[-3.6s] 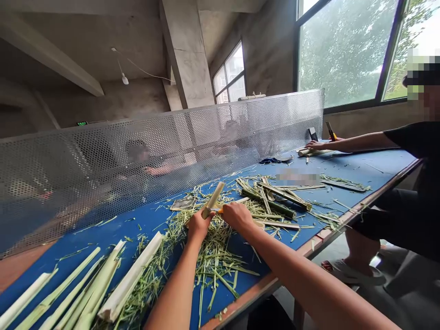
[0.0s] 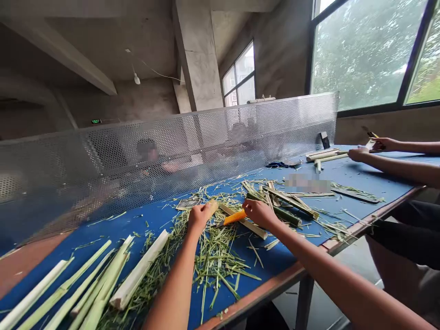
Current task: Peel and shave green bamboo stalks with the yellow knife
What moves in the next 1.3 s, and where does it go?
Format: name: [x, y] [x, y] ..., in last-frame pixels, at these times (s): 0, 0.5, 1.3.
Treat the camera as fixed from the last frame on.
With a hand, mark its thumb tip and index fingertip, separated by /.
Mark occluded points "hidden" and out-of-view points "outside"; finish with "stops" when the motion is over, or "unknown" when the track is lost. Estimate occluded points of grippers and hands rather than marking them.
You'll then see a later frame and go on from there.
yellow knife: [234, 217] [219, 223] [213, 257]
flat yellow-green bamboo strip: [243, 221] [245, 228] [249, 242]
thick pale bamboo stalk: [141, 270] [144, 270] [117, 289]
left hand: [209, 206]/[208, 214] [153, 270]/[149, 259] [112, 318]/[102, 300]
right hand: [244, 210]/[240, 210] [223, 229]/[224, 223] [212, 264]/[214, 251]

